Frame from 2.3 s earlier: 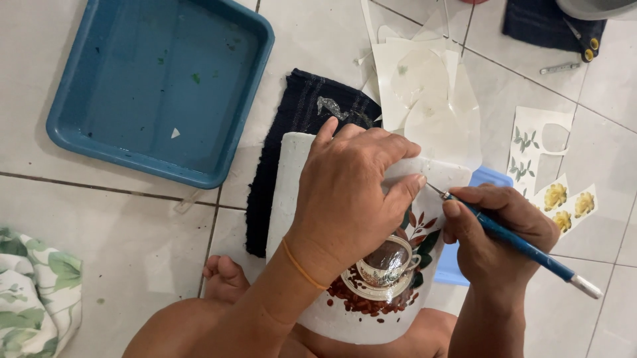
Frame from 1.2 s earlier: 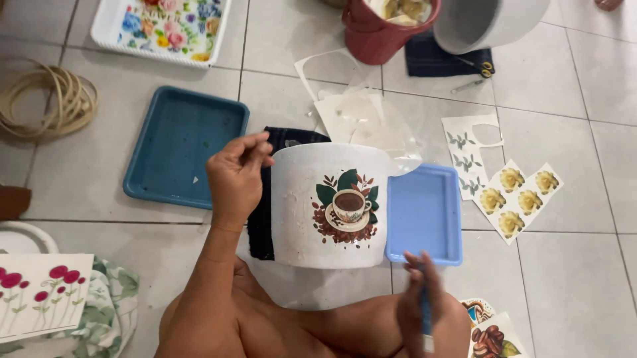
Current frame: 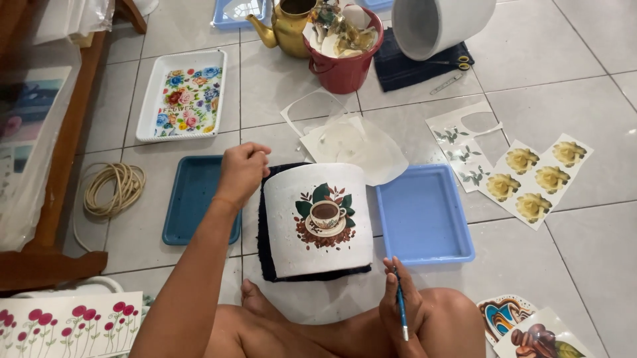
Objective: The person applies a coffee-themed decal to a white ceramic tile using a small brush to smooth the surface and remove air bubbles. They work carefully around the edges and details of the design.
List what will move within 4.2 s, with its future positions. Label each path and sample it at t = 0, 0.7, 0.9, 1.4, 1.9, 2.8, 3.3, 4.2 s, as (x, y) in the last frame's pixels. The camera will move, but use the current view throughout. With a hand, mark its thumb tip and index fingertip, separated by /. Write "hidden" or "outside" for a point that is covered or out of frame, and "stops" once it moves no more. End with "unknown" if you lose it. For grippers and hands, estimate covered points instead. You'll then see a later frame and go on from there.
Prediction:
white pot with coffee cup decal: (317, 219) (317, 219) (317, 219) (318, 225) (307, 249) (310, 238) (319, 242) (319, 241)
blue craft knife: (401, 301) (399, 292) (400, 293) (399, 306) (390, 324) (364, 167) (380, 179) (342, 249)
clear decal film scrap: (274, 154) (342, 105) hidden hidden hidden hidden hidden hidden
left hand: (259, 155)/(272, 156) (328, 118)/(337, 108) (319, 129)/(319, 129) (304, 164)/(289, 181) (298, 200)/(303, 215) (287, 257)/(286, 237) (303, 274)/(302, 252) (278, 251)/(281, 238)
right hand: (393, 276)/(396, 258) (393, 270)/(394, 257) (393, 271)/(396, 258) (397, 278)/(398, 266) (386, 288)/(375, 283) (346, 154)/(339, 170) (359, 160)/(353, 164) (312, 253)/(319, 252)

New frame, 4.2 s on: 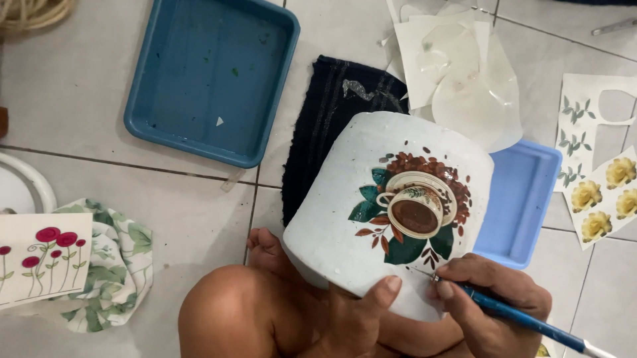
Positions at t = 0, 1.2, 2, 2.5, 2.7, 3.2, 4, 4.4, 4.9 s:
blue craft knife: (518, 316) (460, 297) (455, 296) (454, 297) (456, 299) (459, 301) (463, 296) (468, 288) (472, 284)
left hand: (398, 279)/(368, 221) (402, 289)/(367, 246) (401, 289)/(365, 252) (401, 291)/(373, 258) (392, 281)/(371, 230) (391, 279)/(369, 232) (394, 282)/(369, 234) (396, 280)/(371, 233) (394, 281)/(368, 247)
right hand: (437, 282)/(441, 277) (416, 287)/(421, 283) (413, 286)/(416, 282) (412, 286)/(415, 283) (415, 285)/(417, 285) (419, 287)/(420, 286) (419, 281)/(422, 285) (424, 272)/(427, 275) (426, 266)/(430, 269)

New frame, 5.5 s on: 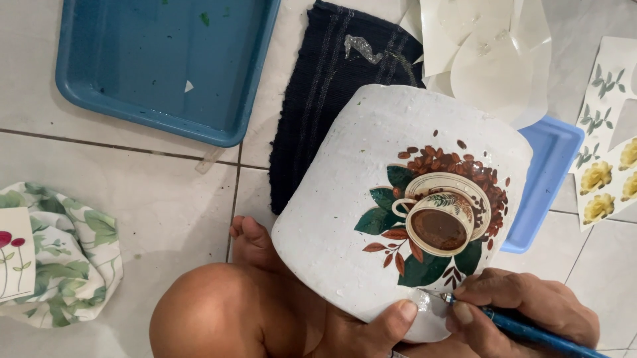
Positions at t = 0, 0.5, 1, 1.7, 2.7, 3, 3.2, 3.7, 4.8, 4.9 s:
blue craft knife: (513, 326) (492, 338) (478, 345) (499, 344) (464, 347) (457, 346) (459, 347) (456, 347) (547, 301) (546, 302)
left hand: (412, 309)/(378, 235) (418, 306)/(381, 257) (441, 322)/(414, 302) (416, 304)/(382, 231) (419, 310)/(375, 235) (429, 320)/(375, 248) (436, 324)/(386, 268) (436, 325)/(408, 302) (413, 304)/(378, 240) (413, 302)/(376, 242)
right hand: (457, 299)/(460, 296) (458, 316)/(457, 308) (458, 314)/(448, 319) (459, 311)/(463, 311) (419, 271)/(451, 348) (433, 281)/(452, 323) (433, 293)/(456, 320) (435, 293)/(448, 324) (485, 288)/(487, 276) (480, 294)/(485, 276)

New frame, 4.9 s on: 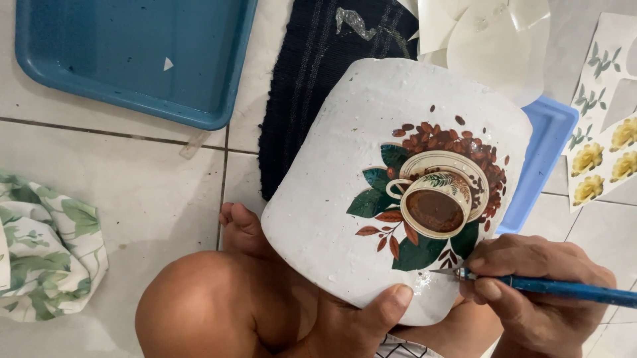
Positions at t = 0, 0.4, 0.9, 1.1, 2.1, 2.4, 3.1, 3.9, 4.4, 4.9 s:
blue craft knife: (542, 285) (543, 284) (543, 271) (541, 269) (542, 273) (541, 279) (545, 271) (551, 254) (552, 249) (567, 267)
left hand: (408, 289)/(369, 228) (408, 288)/(372, 230) (408, 288)/(374, 227) (407, 290)/(372, 224) (408, 289)/(374, 229) (408, 290)/(372, 224) (407, 289)/(375, 224) (408, 290)/(373, 227) (409, 289)/(377, 225) (410, 288)/(384, 218)
right hand: (475, 279)/(480, 261) (467, 276)/(477, 262) (466, 270)/(480, 249) (471, 271)/(481, 250) (485, 264)/(486, 251) (481, 265)/(487, 256) (488, 260)/(494, 252) (493, 251)/(505, 246) (498, 244)/(508, 239) (519, 255)/(531, 254)

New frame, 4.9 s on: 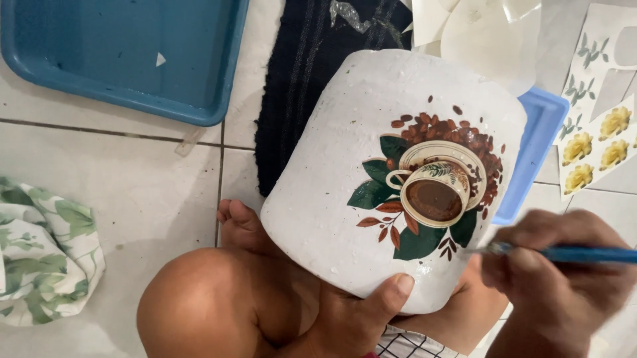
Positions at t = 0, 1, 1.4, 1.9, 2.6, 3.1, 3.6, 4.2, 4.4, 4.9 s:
white pot with coffee cup decal: (394, 179) (426, 197) (423, 195) (423, 194) (415, 188) (426, 191) stops
blue craft knife: (559, 254) outside outside outside outside outside outside outside outside outside
left hand: (408, 279)/(380, 211) (450, 290)/(410, 230) (449, 291)/(418, 232) (448, 292)/(419, 236) (439, 292)/(416, 245) (448, 292)/(411, 235) (448, 288)/(415, 231) stops
right hand: (513, 243)/(525, 243) (559, 334)/(512, 343) (556, 326)/(521, 323) (535, 307)/(516, 317) (526, 312)/(516, 320) (522, 320)/(515, 320) (496, 311)/(494, 311) (515, 309)/(508, 306) (515, 309)/(506, 305) (506, 307)/(504, 308)

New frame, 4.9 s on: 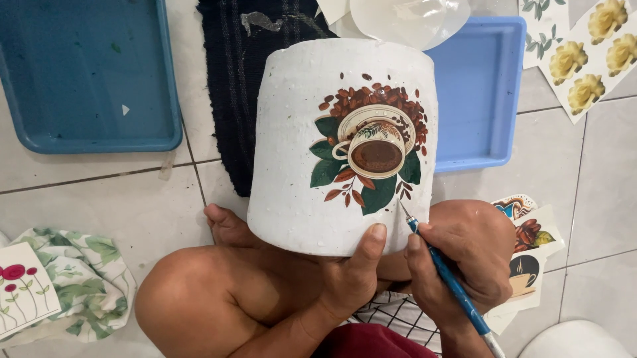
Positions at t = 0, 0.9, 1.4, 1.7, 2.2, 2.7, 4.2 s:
white pot with coffee cup decal: (343, 148) (345, 151) (344, 151) (346, 154) (351, 169) (351, 171) (353, 184)
blue craft knife: (453, 282) (453, 284) (458, 282) (460, 290) (465, 275) (473, 285) (454, 271)
left hand: (381, 230)/(345, 185) (380, 229)/(344, 185) (381, 229)/(345, 183) (380, 230)/(341, 181) (381, 227)/(350, 181) (379, 225)/(348, 182) (316, 239)/(329, 179)
right hand: (415, 231)/(419, 233) (415, 237)/(418, 238) (417, 239)/(426, 239) (415, 248)/(426, 245) (415, 237)/(423, 235) (421, 246)/(426, 246) (404, 245)/(408, 232)

